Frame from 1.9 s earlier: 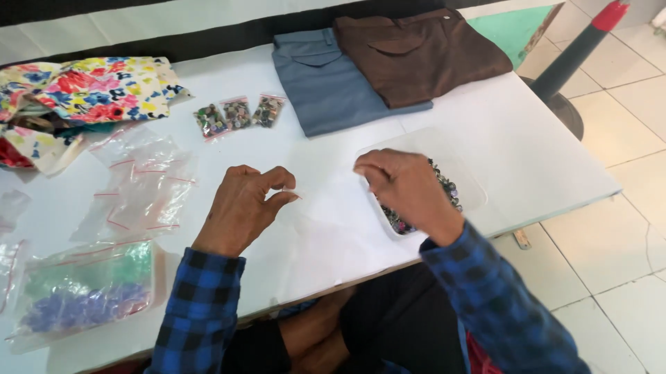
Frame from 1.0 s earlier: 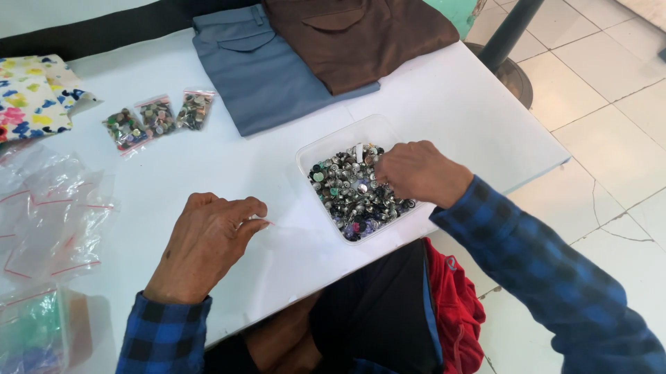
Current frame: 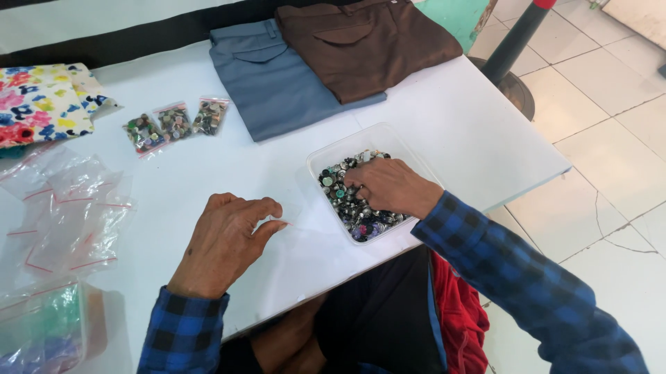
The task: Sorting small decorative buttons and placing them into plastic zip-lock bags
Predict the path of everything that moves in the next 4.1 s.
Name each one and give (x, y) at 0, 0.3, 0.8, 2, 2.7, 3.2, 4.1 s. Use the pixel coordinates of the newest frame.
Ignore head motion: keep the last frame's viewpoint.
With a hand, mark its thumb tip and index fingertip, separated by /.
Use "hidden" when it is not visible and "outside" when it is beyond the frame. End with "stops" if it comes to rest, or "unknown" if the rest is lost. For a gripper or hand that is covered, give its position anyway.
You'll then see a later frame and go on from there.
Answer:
small clear zip-lock bag: (284, 225) (281, 227) (281, 227) (282, 226) (286, 229) (283, 229) (268, 235)
small purple button: hidden hidden hidden hidden hidden (370, 189) (281, 219)
left hand: (280, 226)/(279, 219) (278, 226)/(276, 222) (278, 227)/(275, 222) (278, 228)/(276, 225) (282, 228)/(276, 226) (276, 229)/(272, 228) (263, 237)/(259, 234)
right hand: (358, 192)/(353, 189) (379, 178)/(376, 185) (378, 175)/(370, 179) (394, 191)/(386, 193) (370, 187)/(365, 189) (367, 189)/(363, 188) (281, 224)/(269, 214)

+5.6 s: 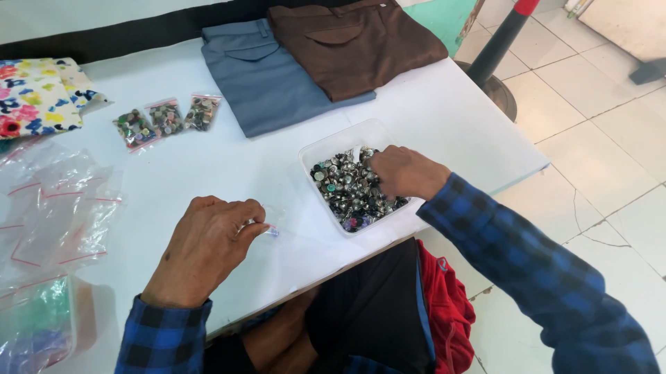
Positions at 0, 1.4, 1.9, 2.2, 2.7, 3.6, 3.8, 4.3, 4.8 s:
small clear zip-lock bag: (270, 225) (269, 225) (266, 226) (270, 226) (269, 228) (270, 223) (266, 227) (250, 233) (260, 228)
left hand: (263, 227)/(256, 230) (266, 227)/(256, 231) (263, 228)/(253, 232) (265, 228)/(256, 231) (266, 230)/(254, 233) (262, 224)/(258, 220) (260, 226)/(253, 227) (238, 235)/(236, 230) (259, 233)/(246, 234)
right hand: (387, 185)/(390, 187) (351, 174)/(346, 173) (360, 169)/(348, 173) (340, 183)/(338, 193) (347, 175)/(347, 188) (284, 205)/(277, 206) (274, 211)/(267, 211) (367, 167)/(360, 177) (392, 164)/(373, 170)

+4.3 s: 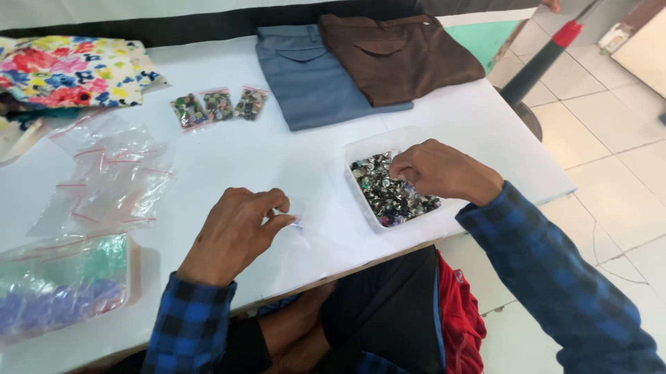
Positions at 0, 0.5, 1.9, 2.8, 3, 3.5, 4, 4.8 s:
left hand: (285, 218)/(283, 213) (301, 219)/(289, 219) stops
right hand: (406, 171)/(398, 180) (426, 172)/(406, 176) (431, 179)/(415, 185) (414, 178)/(409, 183) (417, 181)/(414, 183) (442, 182)/(432, 179) (407, 175)/(406, 183) (345, 190)/(332, 187)

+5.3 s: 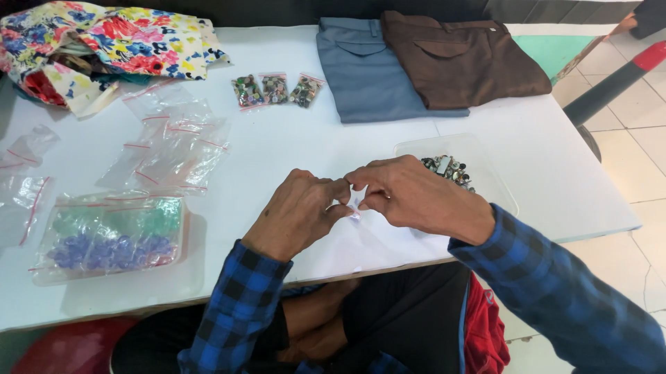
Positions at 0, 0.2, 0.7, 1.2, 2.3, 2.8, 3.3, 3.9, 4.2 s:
small clear zip-lock bag: (352, 210) (352, 210) (339, 204) (338, 205) (335, 207) (337, 208) (337, 208) (339, 208) (343, 210)
small purple button: hidden hidden hidden hidden hidden hidden (436, 188) (424, 173) (366, 195)
left hand: (348, 207)/(346, 197) (351, 208)/(344, 203) (339, 212)/(323, 210) (335, 211)/(320, 209) (329, 212)/(317, 209) (336, 213)/(319, 213) (335, 214)/(318, 214) (332, 208)/(325, 209) (340, 209)/(334, 206)
right hand: (358, 199)/(352, 195) (363, 189)/(355, 182) (481, 191)/(481, 186) (475, 197)/(472, 194) (462, 198)/(466, 204) (461, 178)/(454, 170) (441, 189)/(434, 186) (426, 175)/(420, 166) (367, 194)/(358, 191)

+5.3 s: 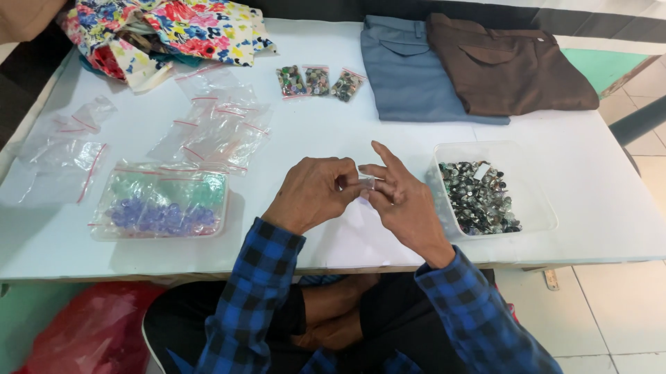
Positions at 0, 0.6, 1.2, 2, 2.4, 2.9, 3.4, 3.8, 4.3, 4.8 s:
small clear zip-lock bag: (361, 187) (334, 169) (330, 167) (330, 172) (337, 161) (326, 155) (144, 203) (133, 200) hidden hidden
left hand: (360, 191)/(351, 192) (335, 157)/(330, 151) (331, 151)/(327, 154) (325, 146)/(326, 155) (337, 170)/(331, 152) (326, 162)/(315, 143) (135, 209)/(127, 202) (123, 207)/(120, 208) (358, 208)/(366, 200) (454, 200)/(478, 187)
right hand: (370, 195)/(373, 142) (339, 153)/(343, 128) (338, 145)/(340, 129) (334, 148)/(334, 134) (342, 138)/(345, 129) (342, 142)/(343, 138) (158, 174)/(159, 165) (150, 180)/(148, 171) (396, 147)/(388, 152) (498, 216)/(463, 218)

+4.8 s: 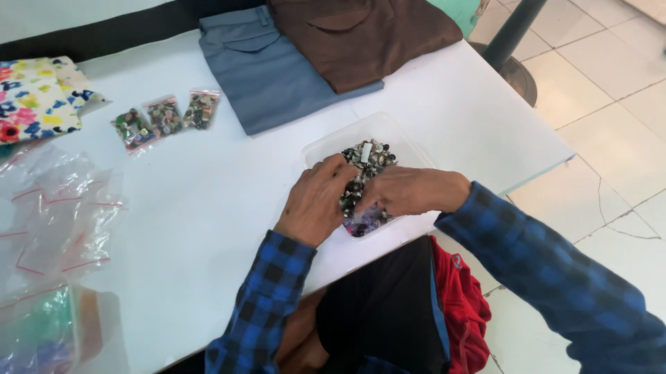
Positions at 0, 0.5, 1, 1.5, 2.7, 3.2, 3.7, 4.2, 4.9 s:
left hand: (337, 198)/(353, 177) (342, 196)/(349, 186) (337, 190)/(348, 176) (334, 185)/(347, 160) (368, 193)/(361, 186) (366, 190)/(373, 187) (365, 213)/(366, 214) (361, 169)/(363, 171) (350, 162)/(352, 164)
right hand: (377, 202)/(351, 215) (390, 177)/(378, 177) (373, 192)/(380, 195) (368, 178)/(363, 186) (388, 182)/(390, 181) (388, 191)/(392, 189) (396, 188)/(394, 187) (393, 181)/(389, 183) (379, 183)/(378, 184)

